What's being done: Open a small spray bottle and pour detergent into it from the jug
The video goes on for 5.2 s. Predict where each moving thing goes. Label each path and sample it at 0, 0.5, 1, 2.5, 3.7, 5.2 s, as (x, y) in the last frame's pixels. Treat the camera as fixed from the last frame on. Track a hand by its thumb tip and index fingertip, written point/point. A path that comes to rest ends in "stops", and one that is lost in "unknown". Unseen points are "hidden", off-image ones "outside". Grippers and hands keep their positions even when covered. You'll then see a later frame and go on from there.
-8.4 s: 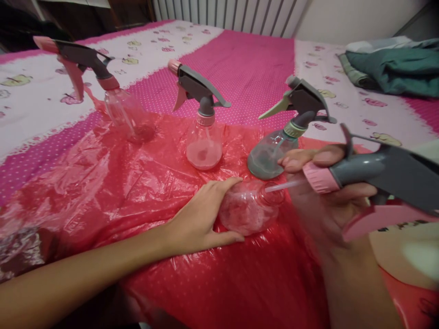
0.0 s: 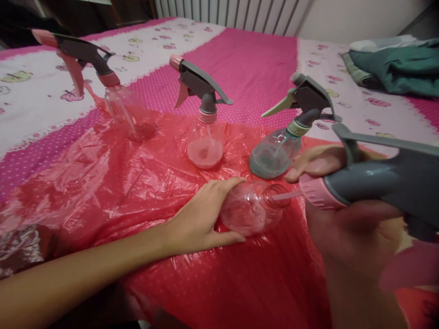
grey spray head with pink collar, trigger and dip tube: hidden hidden (381, 175) (430, 182) (368, 144) (371, 146)

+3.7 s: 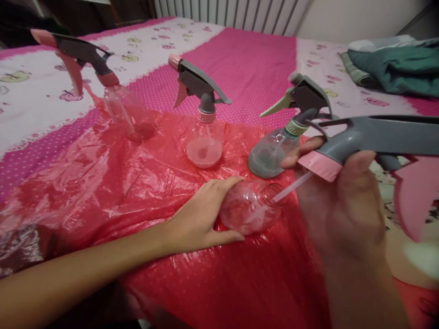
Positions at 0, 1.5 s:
right hand: (368, 149)/(305, 145) (376, 153)/(305, 156)

